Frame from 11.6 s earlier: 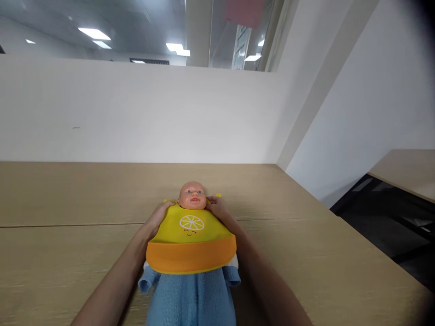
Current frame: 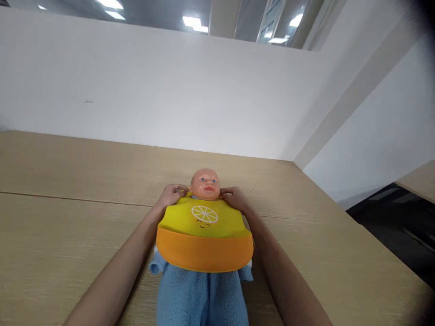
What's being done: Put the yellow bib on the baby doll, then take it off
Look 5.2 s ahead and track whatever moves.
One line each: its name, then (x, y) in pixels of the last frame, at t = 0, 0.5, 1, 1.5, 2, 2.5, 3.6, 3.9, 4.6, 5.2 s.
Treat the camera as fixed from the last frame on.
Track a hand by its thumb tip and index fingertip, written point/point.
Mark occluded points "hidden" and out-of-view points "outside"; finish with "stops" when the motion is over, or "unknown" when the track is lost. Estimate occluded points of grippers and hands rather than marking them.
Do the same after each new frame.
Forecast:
yellow bib with orange pocket: (204, 231) (204, 231) (202, 226) (202, 223) (202, 245) stops
baby doll in blue outfit: (203, 273) (203, 273) (203, 273) (203, 273) (203, 273) outside outside outside (198, 325) outside
left hand: (188, 194)/(189, 190) (185, 202)/(190, 195) (184, 201)/(186, 199) (171, 211)/(168, 200) (138, 283)/(149, 280) outside outside outside outside outside
right hand: (222, 197)/(214, 196) (226, 206)/(221, 199) (226, 203)/(221, 197) (234, 208)/(233, 203) (259, 290)/(252, 278) outside outside outside outside outside

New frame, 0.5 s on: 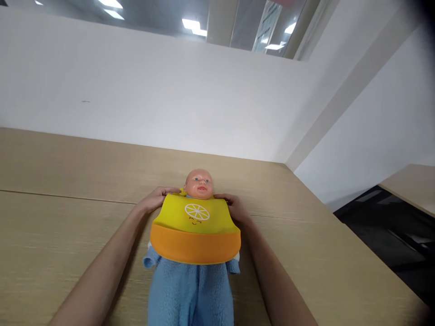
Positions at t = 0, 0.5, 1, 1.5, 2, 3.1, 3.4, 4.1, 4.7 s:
yellow bib with orange pocket: (196, 227) (195, 223) (195, 221) (193, 239) stops
baby doll in blue outfit: (194, 267) (194, 267) (194, 267) (194, 267) (187, 313) (186, 325) (186, 315) (186, 311) (191, 314)
left hand: (179, 200)/(184, 194) (178, 199)/(181, 197) (165, 208)/(163, 198) (131, 276)/(142, 274) outside outside outside outside outside
right hand: (219, 204)/(214, 198) (219, 202)/(214, 196) (226, 207)/(225, 201) (245, 281)/(239, 271) outside outside outside outside outside

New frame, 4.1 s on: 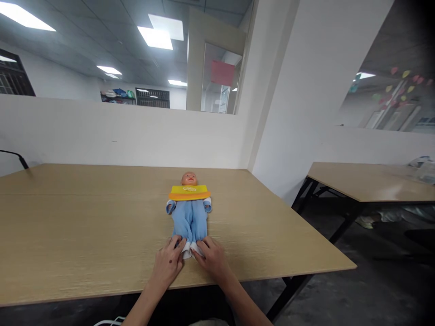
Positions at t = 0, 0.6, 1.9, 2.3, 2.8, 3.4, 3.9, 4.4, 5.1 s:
left hand: (178, 250)/(188, 241) (176, 251)/(187, 242) (174, 252)/(178, 242) (177, 253)/(180, 240) (188, 251)/(191, 248) (178, 252)/(178, 246) (172, 257)/(176, 252) (181, 253)/(189, 250) (171, 255)/(170, 251)
right hand: (193, 249)/(198, 248) (197, 246)/(199, 244) (204, 251)/(199, 245) (209, 254)/(199, 243) (209, 253)/(200, 243) (210, 251)/(205, 242) (211, 248)/(206, 242) (212, 248)/(206, 242) (212, 244)/(209, 241)

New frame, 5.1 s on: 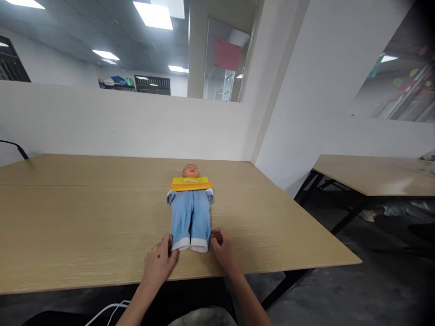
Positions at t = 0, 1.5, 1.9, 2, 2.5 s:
left hand: (171, 247)/(171, 243) (163, 191)/(164, 190) (171, 173)/(176, 178) (175, 173)/(179, 179) (181, 179)/(180, 178)

